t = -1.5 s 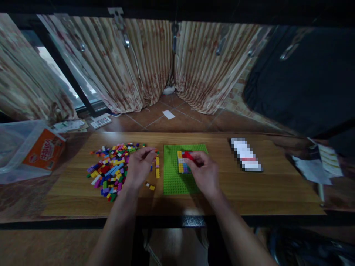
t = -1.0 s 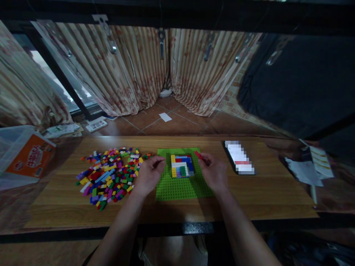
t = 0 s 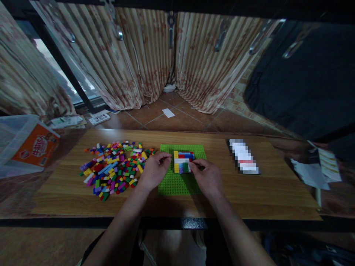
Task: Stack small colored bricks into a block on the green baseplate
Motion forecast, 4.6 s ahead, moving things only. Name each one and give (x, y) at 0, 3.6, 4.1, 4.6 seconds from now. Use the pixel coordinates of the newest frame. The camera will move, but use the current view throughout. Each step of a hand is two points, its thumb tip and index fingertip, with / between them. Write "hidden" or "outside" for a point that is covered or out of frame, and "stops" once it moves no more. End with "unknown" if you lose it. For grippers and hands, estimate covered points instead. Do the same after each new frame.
left hand: (171, 159)/(174, 158) (178, 167)/(179, 158) (176, 165)/(178, 157) (126, 151)/(130, 145)

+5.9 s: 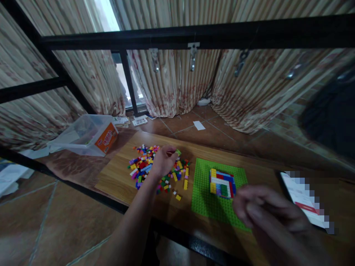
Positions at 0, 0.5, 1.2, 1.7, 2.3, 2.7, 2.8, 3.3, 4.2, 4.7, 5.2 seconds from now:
small lime green brick: (178, 153) (214, 177) (219, 179) (219, 179) hidden hidden hidden hidden (212, 176) (216, 175) (218, 178)
left hand: (177, 156)/(179, 154) (212, 174)/(211, 175) (220, 177)/(218, 183) (220, 176)/(218, 185) (220, 174)/(218, 184) (217, 172)/(214, 182) (217, 173)/(213, 183) (219, 175)/(211, 184) (212, 172)/(208, 178) (215, 169)/(214, 185) (219, 178)/(212, 188)
right hand: (245, 204)/(236, 195) (214, 181)/(211, 170) (216, 181)/(216, 176) (217, 181)/(217, 176) (221, 175)/(218, 175) (216, 177)/(212, 174) (215, 179)/(211, 175) (213, 180)/(209, 177) (212, 179)/(210, 174) (223, 175)/(216, 177) (222, 177)/(216, 180)

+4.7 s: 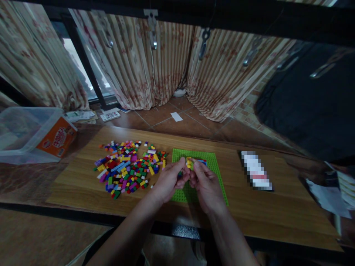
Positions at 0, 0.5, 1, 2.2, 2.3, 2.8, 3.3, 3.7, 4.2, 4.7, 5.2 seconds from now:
small lime green brick: (189, 164) (191, 166) (186, 166) (227, 165) (222, 167) (212, 167) hidden hidden hidden hidden hidden
left hand: (187, 159)/(188, 173) (191, 166)/(186, 176) (184, 157)/(184, 175) (145, 151)/(145, 156) (144, 152)/(143, 158) (145, 153)/(142, 156) (146, 153)/(143, 155) (149, 153)/(147, 155) (155, 154)/(155, 157) (136, 149)/(137, 148) (97, 168)/(97, 161)
right hand: (195, 163)/(189, 166) (194, 164)/(189, 169) (188, 168)/(184, 165) (222, 165)/(222, 161) (219, 167)/(219, 162) (213, 169)/(210, 164) (209, 167)/(206, 166) (207, 166)/(207, 165) (206, 167)/(208, 168) (221, 159)/(221, 169) (214, 162)/(213, 166)

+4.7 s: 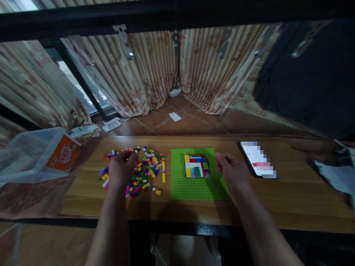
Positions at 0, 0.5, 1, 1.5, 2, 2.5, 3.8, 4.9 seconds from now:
bunch of long red bricks: hidden hidden hidden hidden hidden (158, 157) (178, 164) (181, 162)
left hand: (135, 155)/(136, 154) (103, 178)/(102, 171) (116, 175)/(119, 171) (115, 173)/(120, 164) (117, 169)/(123, 164) (160, 163)/(158, 160) (183, 164)/(181, 168) (179, 166)/(183, 164)
right hand: (217, 153)/(219, 163) (211, 158)/(212, 162) (210, 158)/(210, 161) (208, 158)/(208, 162) (208, 158)/(209, 161) (189, 165)/(188, 163) (182, 167)/(179, 165) (184, 164)/(182, 162)

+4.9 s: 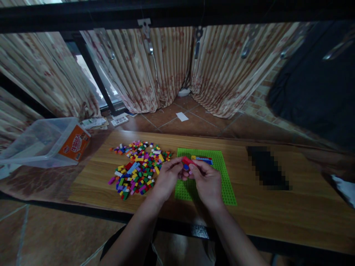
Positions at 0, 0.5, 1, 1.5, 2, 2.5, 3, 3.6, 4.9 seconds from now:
bunch of long red bricks: (187, 161) (188, 161) (190, 159) (188, 162) (173, 171) (170, 171) (169, 173) (168, 172) hidden
small blue-purple brick: (186, 168) (186, 172) (185, 176) (176, 174) (168, 172) (162, 171) hidden hidden hidden
left hand: (186, 165)/(189, 164) (193, 167)/(190, 172) (192, 171)/(192, 174) (181, 168)/(181, 175) (158, 164)/(160, 166) (159, 163)/(159, 164) (132, 163)/(133, 160) (128, 169)/(131, 167) (187, 173)/(192, 172)
right hand: (190, 164)/(188, 162) (191, 163)/(190, 161) (192, 163)/(193, 159) (190, 166)/(191, 161) (175, 172)/(171, 171) (170, 174)/(170, 171) (174, 173)/(171, 172) (172, 176)/(168, 175) (208, 169)/(207, 164)

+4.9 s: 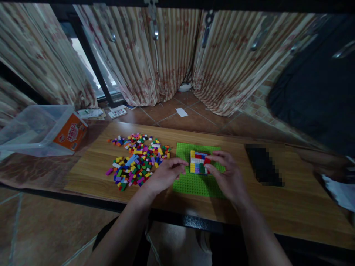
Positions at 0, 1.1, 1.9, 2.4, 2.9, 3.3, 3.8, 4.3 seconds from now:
small yellow brick: hidden hidden hidden hidden (159, 183) (161, 182) (164, 171) hidden
left hand: (186, 167)/(191, 166) (194, 173)/(199, 170) (191, 169)/(195, 166) (153, 140)/(155, 139) (136, 139)/(137, 138) (127, 140)/(128, 138) (119, 143)/(120, 142) (134, 148)/(137, 148)
right hand: (207, 164)/(206, 159) (199, 161)/(208, 153) (199, 161)/(207, 153) (204, 159)/(202, 155) (163, 183)/(160, 183) (163, 181)/(160, 184) (163, 171)/(159, 166) (150, 164)/(148, 160)

